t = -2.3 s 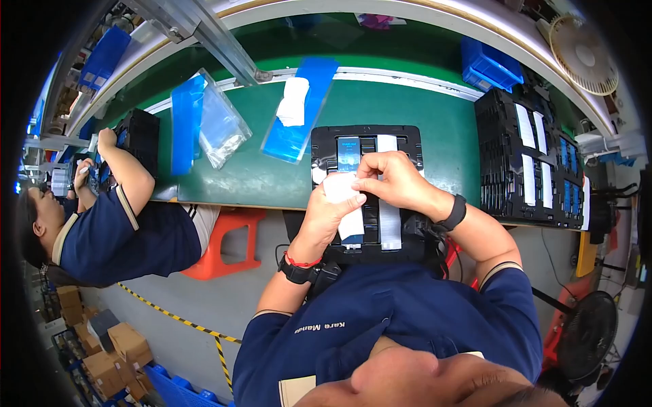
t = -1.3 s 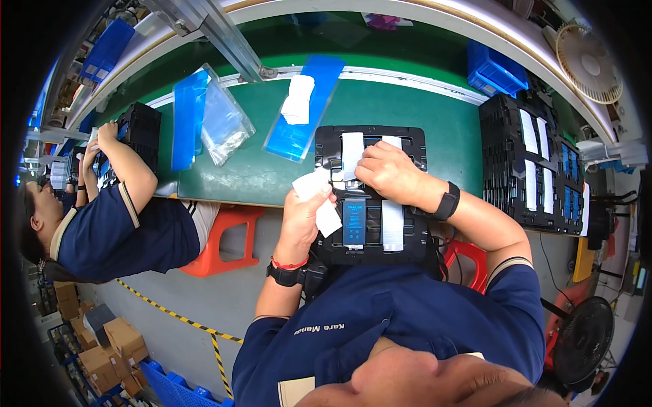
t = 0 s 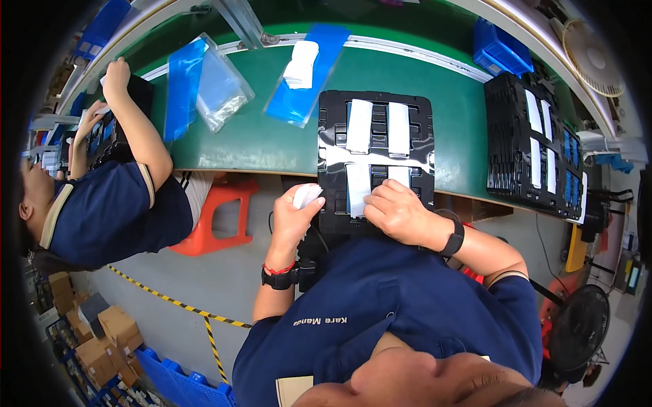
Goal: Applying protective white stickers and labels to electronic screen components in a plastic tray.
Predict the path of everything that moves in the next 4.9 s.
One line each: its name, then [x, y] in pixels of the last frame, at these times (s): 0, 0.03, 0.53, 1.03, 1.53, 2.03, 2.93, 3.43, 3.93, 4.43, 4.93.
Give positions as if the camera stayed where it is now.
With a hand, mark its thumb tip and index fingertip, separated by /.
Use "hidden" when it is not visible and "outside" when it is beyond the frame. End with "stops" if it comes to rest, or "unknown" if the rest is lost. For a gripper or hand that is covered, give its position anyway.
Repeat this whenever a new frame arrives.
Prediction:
black plastic tray: [376, 161] [376, 161] [376, 161] [377, 161] [377, 163] [379, 157] [491, 140] [542, 149] [535, 143] [550, 146] [550, 146]
bunch of white strips: [306, 197] [306, 198] [306, 199] [303, 196] [300, 198] [297, 198] [386, 158] [486, 142] [491, 145] [476, 149] [420, 150]
white protective strip: [359, 189] [359, 190] [360, 191] [358, 193] [358, 193] [358, 193] [358, 193] [358, 193] [358, 193] [358, 193] [531, 159]
left hand: [322, 199]/[316, 188] [322, 199]/[316, 188] [323, 199]/[317, 188] [318, 197]/[314, 184] [316, 195]/[312, 185] [314, 196]/[310, 180] [411, 158]/[406, 139] [503, 152]/[497, 141] [506, 154]/[502, 145] [490, 159]/[486, 148] [437, 154]/[434, 146]
right hand: [375, 218]/[376, 214] [375, 218]/[375, 213] [375, 221]/[375, 216] [435, 190]/[445, 174] [421, 192]/[427, 174] [418, 185]/[423, 166] [524, 166]/[524, 148] [558, 177]/[560, 164] [551, 170]/[553, 160] [548, 180]/[557, 169] [525, 175]/[531, 162]

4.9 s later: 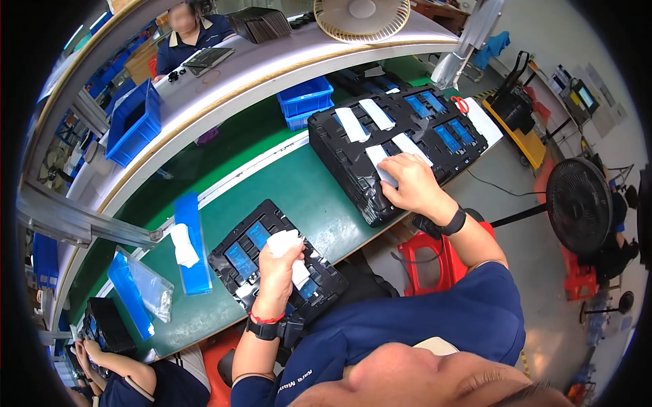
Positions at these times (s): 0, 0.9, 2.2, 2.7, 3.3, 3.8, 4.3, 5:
bunch of white strips: [287, 251] [279, 261] [276, 264] [276, 264] [275, 265] [270, 269] [249, 291] [255, 278]
left hand: [301, 243]/[296, 238] [289, 251]/[286, 247] [285, 254]/[281, 250] [285, 255]/[281, 250] [284, 257]/[281, 252] [279, 259]/[275, 253] [253, 281]/[250, 275] [273, 277]/[263, 266]
right hand: [388, 183]/[384, 167] [398, 181]/[390, 171] [355, 135]/[353, 125] [361, 132]/[356, 128] [372, 128]/[374, 122] [417, 169]/[415, 160] [335, 252]/[334, 245] [269, 260]/[273, 257]

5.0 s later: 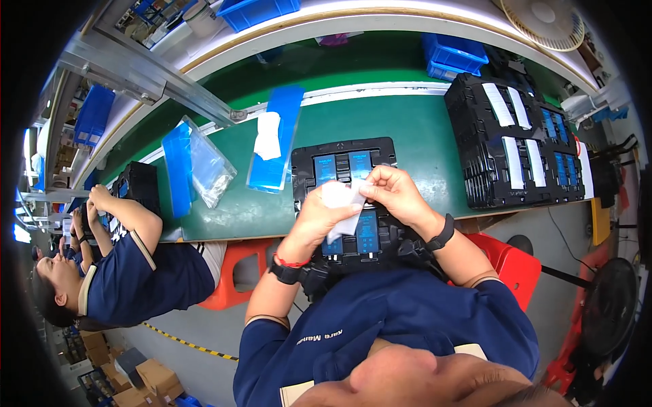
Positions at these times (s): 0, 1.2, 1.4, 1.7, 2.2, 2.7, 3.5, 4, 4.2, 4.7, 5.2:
bunch of white strips: [337, 200] [334, 148] [311, 139] [341, 144] [359, 157] [348, 163] [336, 169] [286, 165] [271, 167] [310, 174] [302, 174]
blue rectangular component: [361, 166] [363, 169] [346, 156] [369, 166] [374, 179] stops
blue rectangular component: [326, 171] [326, 171] [326, 171] [326, 171] [326, 171] [331, 181] [336, 193] [318, 181] [304, 172] [330, 192] [330, 189]
white protective strip: [351, 209] [378, 210] [378, 189] hidden hidden hidden hidden hidden hidden hidden hidden
white protective strip: hidden hidden hidden hidden hidden hidden [361, 210] [349, 201] [337, 197] hidden hidden
left hand: [357, 208]/[350, 192] [342, 162]/[345, 153] [328, 146]/[331, 138] [357, 150]/[361, 142] [368, 163]/[370, 158] [362, 165]/[363, 146] [320, 179]/[339, 164] [302, 176]/[303, 169] [293, 167]/[293, 161] [327, 180]/[328, 176] [323, 177]/[323, 172]
right hand: [361, 189]/[365, 188] [378, 197]/[383, 194] [378, 172]/[383, 169] [374, 160]/[375, 158] [375, 159]/[374, 155] [370, 161]/[373, 155] [361, 195]/[364, 192] [349, 191]/[353, 185] [337, 185]/[340, 179] [337, 177]/[336, 174] [334, 177]/[336, 173]

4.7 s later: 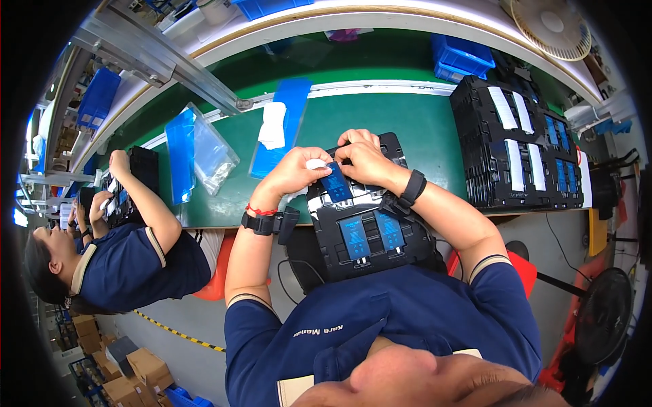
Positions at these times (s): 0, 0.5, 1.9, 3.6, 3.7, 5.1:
bunch of white strips: [315, 165] [307, 164] [346, 180] [368, 215] [368, 215] [348, 225]
left hand: [331, 172]/[332, 168] [327, 168]/[328, 163] [365, 183]/[362, 164] [381, 223]/[384, 217] [381, 224]/[383, 217] [341, 240]/[356, 221]
right hand: [341, 169]/[340, 167] [338, 170]/[341, 166] [365, 188]/[371, 182] [392, 221]/[395, 216] [393, 220]/[395, 216] [383, 222]/[382, 221]

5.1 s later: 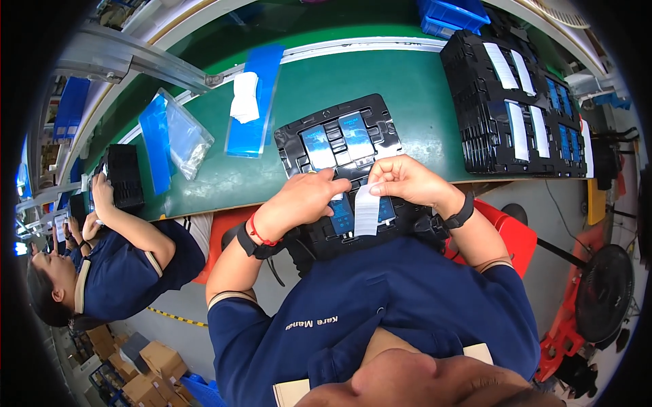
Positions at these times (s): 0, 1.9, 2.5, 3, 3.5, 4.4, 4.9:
bunch of white strips: [335, 195] [326, 196] [310, 188] [324, 182] [311, 179] [309, 179] [316, 181]
white protective strip: [367, 211] [351, 235] stops
white protective strip: hidden hidden hidden [354, 155] [360, 153] [352, 133] [349, 138]
white protective strip: hidden hidden hidden [338, 158] [321, 153] [318, 156] [332, 157]
left hand: [329, 212]/[343, 191] [339, 202]/[342, 194] [325, 184]/[326, 155] [337, 172]/[335, 157] [321, 163]/[322, 152] [316, 162]/[318, 154] [327, 165]/[327, 156]
right hand: [372, 191]/[371, 189] [348, 192]/[345, 189] [352, 194]/[353, 181] [362, 136]/[365, 134] [372, 147]/[370, 144] [372, 154]/[370, 151] [346, 150]/[345, 130]

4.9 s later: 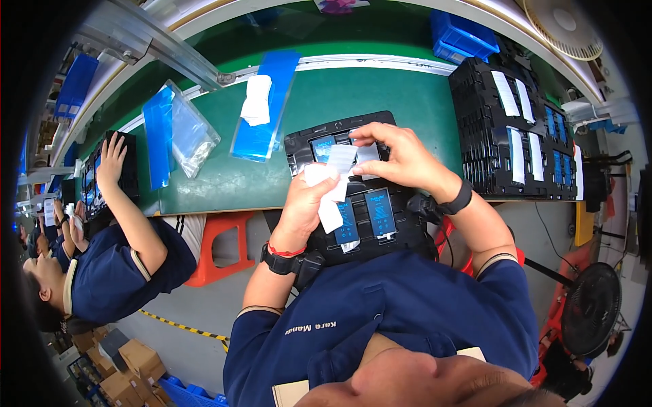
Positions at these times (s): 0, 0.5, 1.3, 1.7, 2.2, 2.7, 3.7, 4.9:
bunch of white strips: [323, 190] [291, 200] [314, 201] [322, 207] [322, 210] [341, 210] [289, 228] [334, 240]
white protective strip: [339, 168] [327, 143] [326, 160] stops
white protective strip: hidden hidden hidden [367, 181] [380, 211] [382, 215] [357, 210] [374, 216]
left hand: [335, 176]/[335, 167] [292, 186]/[289, 168] [327, 193]/[320, 177] [333, 201]/[332, 177] [337, 198]/[332, 184] [362, 213]/[353, 196] [307, 224]/[303, 221] [339, 239]/[340, 230]
right hand: [357, 162]/[358, 143] [345, 160]/[344, 159] [348, 178]/[346, 173] [396, 171]/[400, 168] [397, 234]/[396, 228] [382, 222]/[386, 198] [365, 243]/[363, 236] [388, 216]/[385, 202]

